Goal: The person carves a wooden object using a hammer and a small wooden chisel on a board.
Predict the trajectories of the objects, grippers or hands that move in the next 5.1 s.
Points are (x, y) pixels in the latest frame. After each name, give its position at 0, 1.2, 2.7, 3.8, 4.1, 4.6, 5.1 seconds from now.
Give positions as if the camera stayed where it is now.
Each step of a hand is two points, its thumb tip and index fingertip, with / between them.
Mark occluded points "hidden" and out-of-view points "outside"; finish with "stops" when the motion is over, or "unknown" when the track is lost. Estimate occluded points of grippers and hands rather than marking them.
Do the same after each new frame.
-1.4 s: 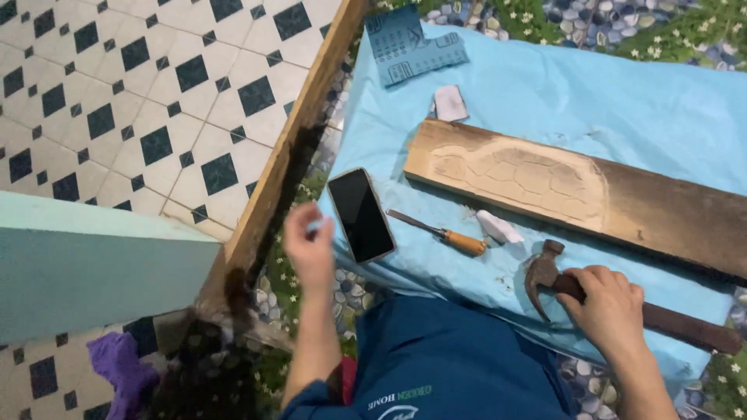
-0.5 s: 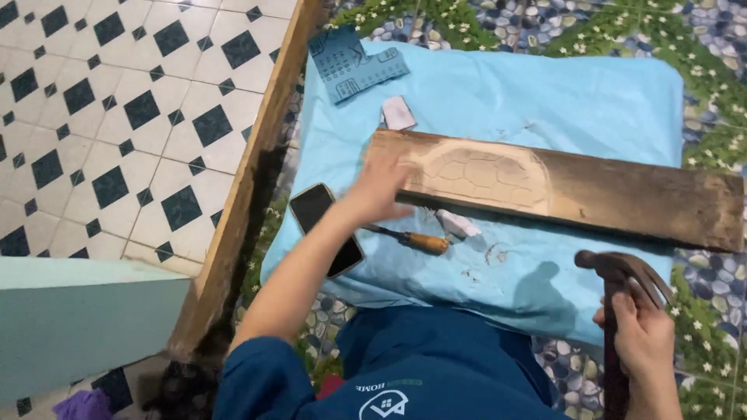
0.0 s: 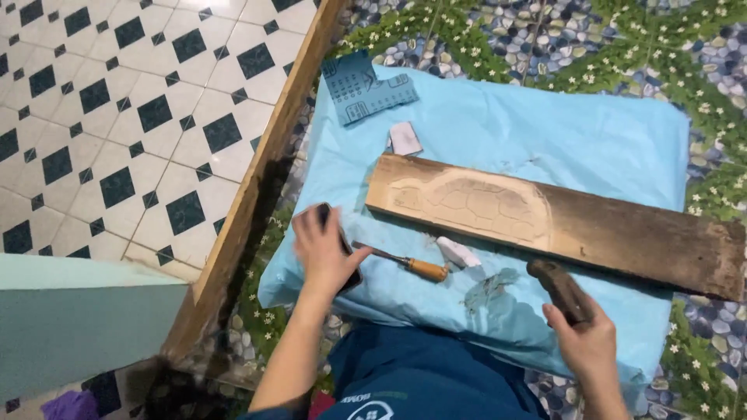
rusty claw hammer: (565, 294) (552, 273) (573, 283) (621, 241) (634, 233) (618, 215) (641, 211)
wooden-handled chisel: (411, 265) (411, 265) (405, 255) (508, 185) (514, 192) (515, 195) (516, 183)
left hand: (380, 260)/(357, 217) (294, 410)/(296, 400) (419, 261)/(428, 254) (507, 203)/(516, 175) (505, 209)/(524, 184) (508, 214)/(529, 187) (502, 202)/(525, 172)
right hand: (550, 312)/(565, 289) (540, 288)/(550, 265) (558, 294)/(566, 276) (586, 246)/(616, 205) (590, 232)/(620, 191) (576, 221)/(595, 183) (589, 215)/(614, 174)

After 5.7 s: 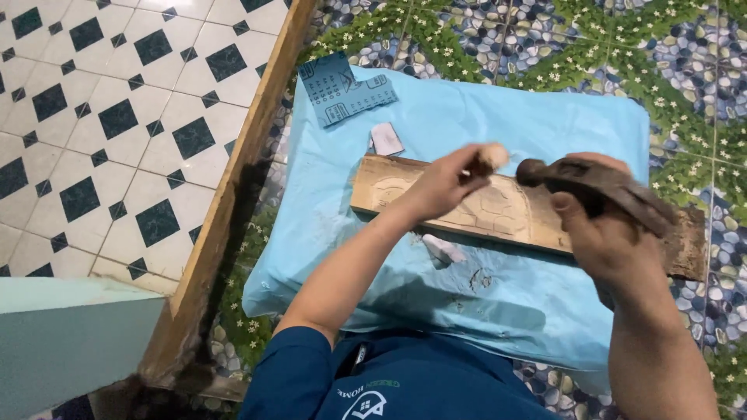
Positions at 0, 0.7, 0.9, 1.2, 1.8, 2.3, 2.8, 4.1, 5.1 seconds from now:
rusty claw hammer: (595, 192) (589, 146) (563, 120) (541, 115) (534, 108) (515, 93) (511, 91) (487, 109) (480, 123)
wooden-handled chisel: (487, 161) (475, 148) (474, 150) (474, 146) (477, 145) (467, 143) (458, 144) (449, 151) (438, 159)
left hand: (485, 185)/(494, 154) (489, 171)/(478, 136) (487, 171)/(482, 141) (486, 170)/(484, 141) (485, 169)/(483, 141) (486, 164)/(471, 153) (471, 166)/(466, 148) (466, 169)/(458, 151) (456, 176)/(443, 167)
right hand: (553, 197)/(570, 162) (550, 153)/(560, 121) (537, 134)/(539, 119) (526, 128)/(531, 121) (513, 121)/(516, 110) (488, 118)/(506, 108) (486, 111)/(488, 102) (465, 127)/(469, 117) (448, 140)/(471, 127)

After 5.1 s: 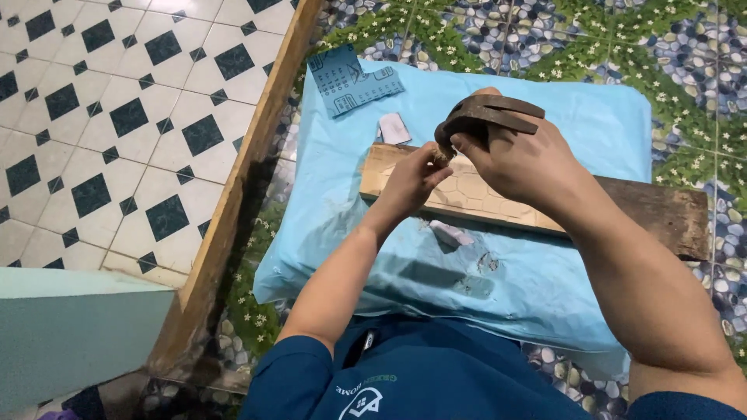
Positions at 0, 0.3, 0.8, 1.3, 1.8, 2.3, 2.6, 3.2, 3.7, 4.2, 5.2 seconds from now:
rusty claw hammer: (481, 119) (488, 120) (478, 124) (475, 122) (492, 116) (476, 113) (501, 148) (526, 165) (467, 140) (476, 168) (510, 179)
wooden-handled chisel: (440, 157) (437, 157) (430, 154) (433, 159) (430, 151) (427, 152) (385, 148) (399, 168) (417, 178) (416, 186) (434, 193)
left hand: (458, 174)/(445, 166) (453, 174)/(441, 166) (444, 170)/(436, 172) (440, 172)/(439, 169) (426, 162)/(432, 163) (423, 163)/(427, 163) (401, 159)/(397, 147) (417, 175)/(404, 163) (436, 182)/(422, 177) (442, 191)/(428, 186) (437, 201)/(442, 184)
right hand: (451, 135)/(472, 123) (457, 138)/(474, 128) (451, 144)/(466, 125) (446, 144)/(462, 132) (453, 137)/(467, 130) (440, 140)/(456, 125) (466, 168)/(474, 154) (501, 180)/(498, 151) (423, 156)/(437, 145) (445, 184)/(446, 160) (470, 192)/(476, 160)

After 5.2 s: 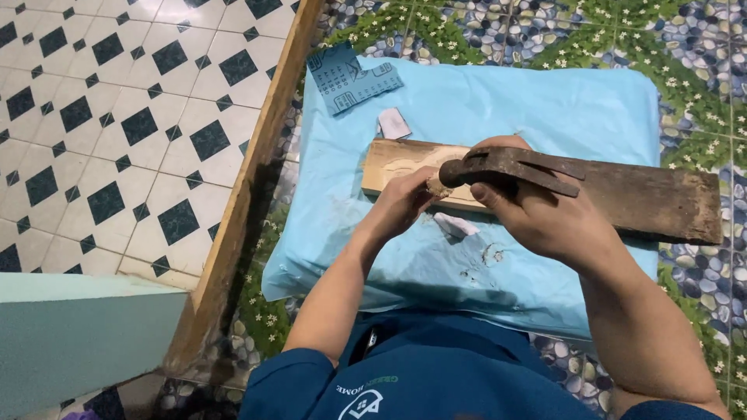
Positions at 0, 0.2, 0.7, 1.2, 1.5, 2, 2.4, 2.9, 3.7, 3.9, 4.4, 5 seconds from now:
rusty claw hammer: (509, 170) (504, 181) (540, 191) (523, 187) (506, 190) (521, 193) (514, 191) (500, 186) (513, 186) (517, 184) (521, 187) (510, 181)
left hand: (439, 196)/(442, 178) (432, 201)/(443, 183) (439, 200)/(432, 186) (441, 205)/(434, 186) (447, 206)/(438, 190) (443, 203)/(429, 189) (446, 204)/(433, 192) (449, 201)/(443, 184) (456, 202)/(449, 192) (455, 200)/(448, 189) (453, 202)/(444, 191) (459, 200)/(453, 190)
right hand: (468, 186)/(474, 153) (462, 197)/(468, 161) (502, 204)/(506, 171) (485, 203)/(490, 166) (474, 204)/(479, 171) (478, 205)/(484, 172) (469, 202)/(474, 174) (464, 200)/(469, 175) (474, 198)/(482, 171) (478, 197)/(485, 162) (481, 191)/(496, 164) (475, 185)/(483, 165)

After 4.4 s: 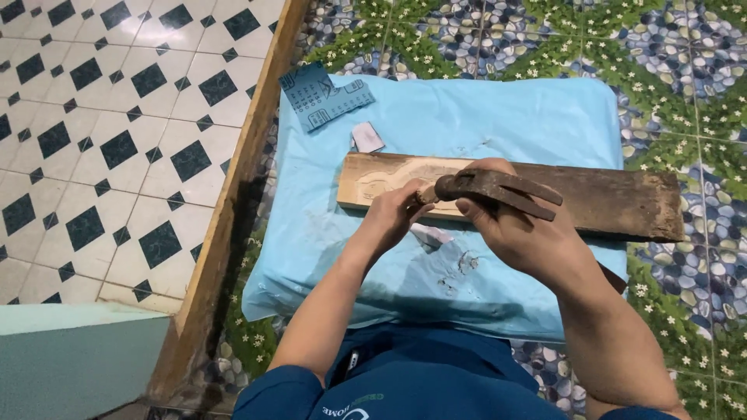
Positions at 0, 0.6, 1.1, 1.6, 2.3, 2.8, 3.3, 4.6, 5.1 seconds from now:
rusty claw hammer: (496, 191) (485, 186) (500, 186) (531, 183) (496, 200) (528, 173) (505, 163) (518, 159) (516, 152)
wooden-handled chisel: (425, 196) (426, 193) (435, 195) (416, 196) (429, 201) (437, 177) (442, 182) (449, 155) (445, 158)
left hand: (435, 208)/(425, 198) (440, 206)/(433, 196) (442, 206)/(440, 192) (424, 206)/(436, 196) (444, 208)/(442, 200) (433, 188)/(443, 180) (440, 191)/(451, 179) (449, 182)/(446, 160) (454, 180)/(445, 166)
right hand: (458, 197)/(471, 169) (450, 192)/(458, 172) (460, 193)/(474, 169) (489, 191)/(489, 163) (449, 214)/(456, 183) (484, 182)/(495, 157) (458, 176)/(474, 151) (480, 169)/(489, 153) (476, 162)/(485, 140)

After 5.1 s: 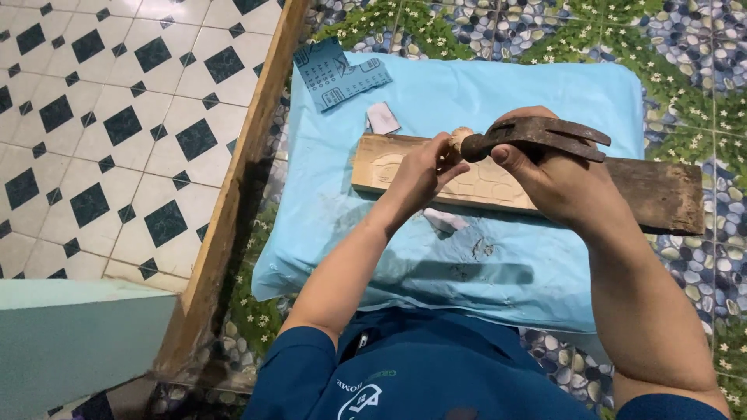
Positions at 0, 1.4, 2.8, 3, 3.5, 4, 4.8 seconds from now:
rusty claw hammer: (535, 139) (529, 143) (511, 143) (526, 144) (499, 142) (479, 139) (465, 140)
wooden-handled chisel: (456, 145) (457, 161) (450, 161) (446, 153) (438, 160) (423, 155) (408, 148)
left hand: (465, 168)/(456, 152) (474, 177)/(462, 157) (458, 174)/(463, 160) (445, 171)/(457, 162) (436, 171)/(445, 168) (428, 158)/(436, 159) (421, 158)/(429, 165)
right hand: (493, 148)/(502, 127) (485, 151)/(502, 130) (469, 150)/(487, 128) (480, 149)/(498, 134) (450, 146)/(472, 129) (430, 150)/(450, 138) (416, 147)/(440, 137)

